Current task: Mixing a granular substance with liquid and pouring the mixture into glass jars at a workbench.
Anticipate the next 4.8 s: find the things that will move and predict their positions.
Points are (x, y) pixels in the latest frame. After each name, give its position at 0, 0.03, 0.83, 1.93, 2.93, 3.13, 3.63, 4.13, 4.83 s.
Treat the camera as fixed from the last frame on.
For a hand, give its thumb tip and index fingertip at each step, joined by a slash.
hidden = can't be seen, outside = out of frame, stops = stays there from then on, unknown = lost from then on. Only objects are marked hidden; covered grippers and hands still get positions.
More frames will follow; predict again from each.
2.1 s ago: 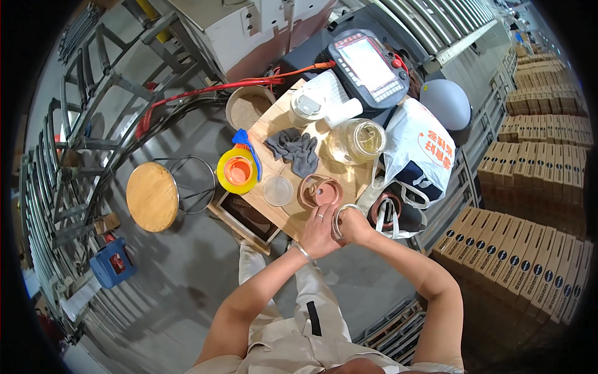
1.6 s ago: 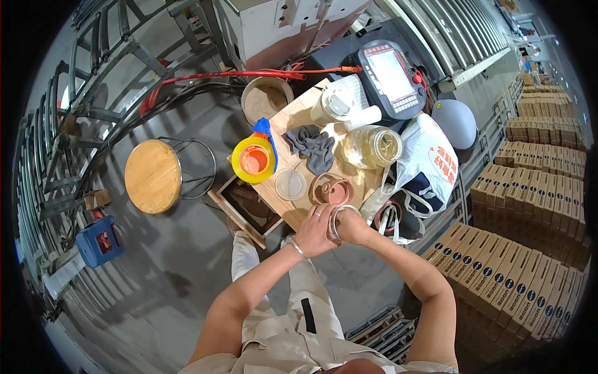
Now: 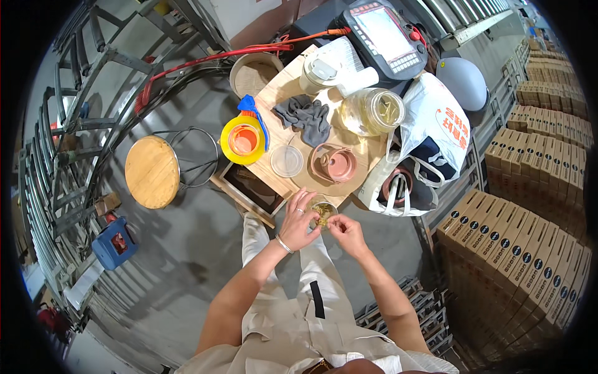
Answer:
right hand: (328, 225)/(329, 223) (328, 225)/(329, 223) (334, 218)/(333, 220) (398, 114)/(400, 111) (327, 221)/(329, 219) (329, 222)/(330, 220) (362, 200)/(362, 200) (399, 111)/(402, 110) (400, 114)/(402, 108)

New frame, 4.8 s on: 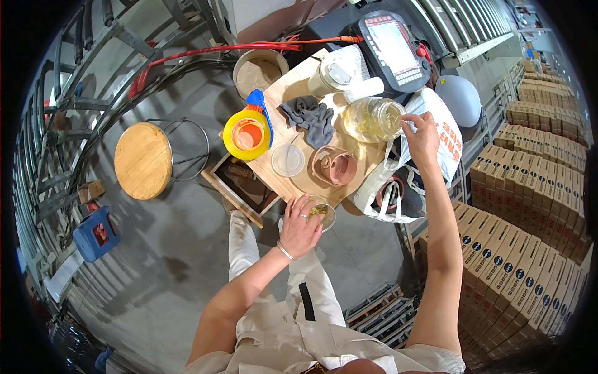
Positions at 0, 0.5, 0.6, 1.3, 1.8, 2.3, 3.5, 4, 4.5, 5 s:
pink lid with clear flip cap: (335, 167) (335, 167) (335, 167) (335, 167) (335, 167) (340, 167) (398, 220) (433, 154) (399, 113) (395, 114)
left hand: (319, 227)/(319, 218) (320, 229)/(320, 220) (321, 228)/(320, 219) (321, 227)/(321, 218) (319, 228)/(319, 219) (328, 181)/(326, 163) (390, 215)/(392, 189) (387, 215)/(388, 183) (354, 228)/(350, 200) (345, 231)/(342, 203)
right hand: (403, 124)/(404, 119) (395, 125)/(397, 113) (394, 124)/(396, 113) (401, 121)/(404, 116) (399, 124)/(402, 121) (365, 191)/(369, 183) (419, 225)/(400, 204) (433, 159)/(449, 140) (380, 127)/(414, 93) (381, 128)/(413, 93)

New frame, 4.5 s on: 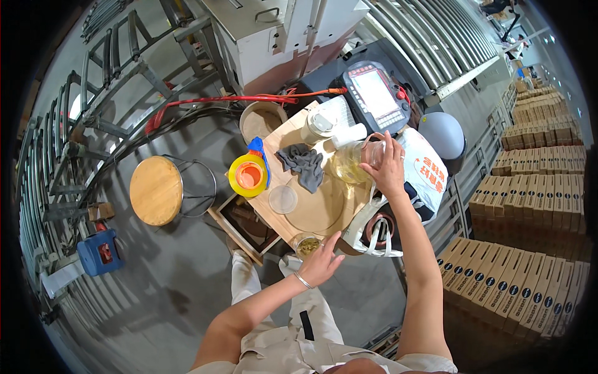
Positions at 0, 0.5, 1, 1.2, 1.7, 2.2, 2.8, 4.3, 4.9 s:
left hand: (341, 258)/(337, 233) (334, 261)/(330, 236) (329, 265)/(326, 242) (365, 309)/(374, 294) (355, 301)/(355, 310) (325, 294)/(330, 293) (296, 286)/(302, 285) (290, 270)/(296, 270) (289, 267)/(296, 266)
right hand: (362, 167)/(388, 133) (363, 168)/(388, 133) (377, 213)/(375, 208) (364, 287)/(350, 284) (356, 309)/(361, 300) (385, 177)/(379, 141) (383, 161)/(394, 131) (387, 164)/(394, 137) (378, 166)/(374, 130)

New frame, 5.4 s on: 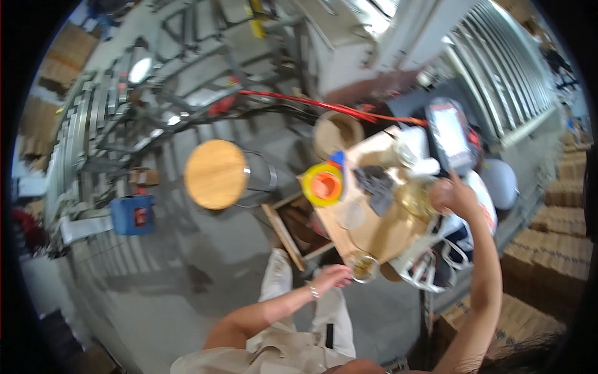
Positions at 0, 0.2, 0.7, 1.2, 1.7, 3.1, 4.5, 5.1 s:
large clear jar of yellow liquid: (420, 198) (420, 198) (420, 198) (420, 198) (420, 198) (424, 201) (431, 206) (437, 204)
left hand: (346, 271)/(351, 270) (352, 261)/(357, 260) (408, 229)/(411, 206) (434, 208)/(451, 183) (442, 179)/(440, 161) (412, 210)/(422, 174) (415, 215)/(422, 179) (408, 211)/(411, 199)
right hand: (441, 202)/(454, 168) (439, 201)/(452, 170) (458, 205)/(464, 201) (447, 225)/(448, 217) (442, 220)/(462, 213) (430, 209)/(455, 181) (432, 201)/(428, 187) (421, 222)/(432, 203)

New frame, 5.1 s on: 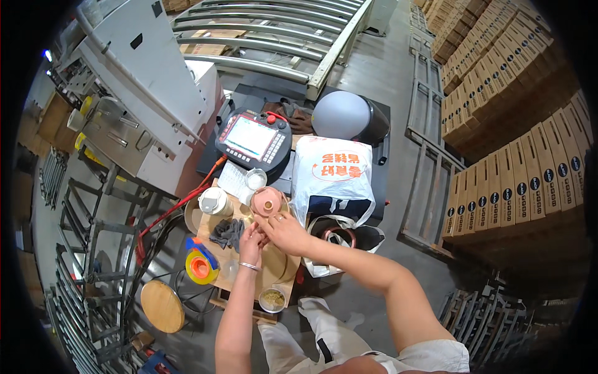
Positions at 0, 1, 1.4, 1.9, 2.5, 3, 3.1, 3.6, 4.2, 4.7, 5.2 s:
large clear jar of yellow liquid: (267, 210) (266, 210) (404, 198) (424, 184) (413, 179) (404, 175) (401, 173) (385, 160) (382, 155) (387, 162) (420, 171)
pink lid with clear flip cap: (267, 201) (277, 184) (418, 171) (434, 178) (424, 174) (412, 169) (410, 168) (393, 155) (388, 148) (396, 156) (431, 163)
left hand: (261, 234)/(260, 221) (232, 352)/(232, 345) (319, 259)/(322, 257) (328, 183)/(324, 202) (326, 194)/(328, 200) (318, 205)/(316, 204) (315, 210)/(314, 208) (318, 213)/(317, 208) (321, 198)/(323, 197) (322, 199)/(325, 198) (347, 223)/(346, 231)
right hand: (270, 235)/(259, 216) (269, 177)/(262, 141) (422, 161)/(412, 118) (439, 179)/(429, 158) (428, 173)/(417, 154) (416, 168)/(407, 152) (413, 166)/(403, 150) (395, 151)/(386, 136) (387, 142)/(380, 127) (400, 151)/(392, 135) (434, 154)/(427, 138)

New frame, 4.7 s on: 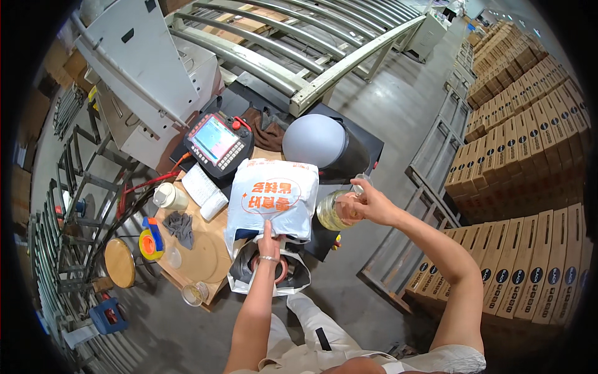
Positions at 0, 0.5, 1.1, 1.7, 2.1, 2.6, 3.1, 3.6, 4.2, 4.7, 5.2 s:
large clear jar of yellow liquid: (336, 210) (370, 232) (405, 200) (408, 178) (387, 175) (343, 191) (340, 183) stops
pink lid with clear flip cap: (349, 207) (389, 228) (421, 198) (422, 174) (402, 169) (354, 181) (347, 173) stops
left hand: (266, 222)/(272, 221) (277, 256)/(275, 262) (323, 166)/(341, 142) (328, 159)/(342, 134) (328, 165)/(335, 136) (302, 236)/(299, 221) (302, 232)/(298, 220) (301, 234)/(297, 220) (305, 235)/(301, 221) (338, 238)/(338, 233) (354, 284)/(354, 281)
right hand: (352, 205)/(354, 182) (391, 221)/(395, 198) (423, 204)/(418, 182) (426, 184)/(417, 165) (408, 184)/(395, 162) (358, 187)/(346, 166) (341, 180)/(331, 160) (333, 183)/(326, 163) (331, 214)/(322, 189) (345, 243)/(340, 231) (359, 290)/(353, 287)

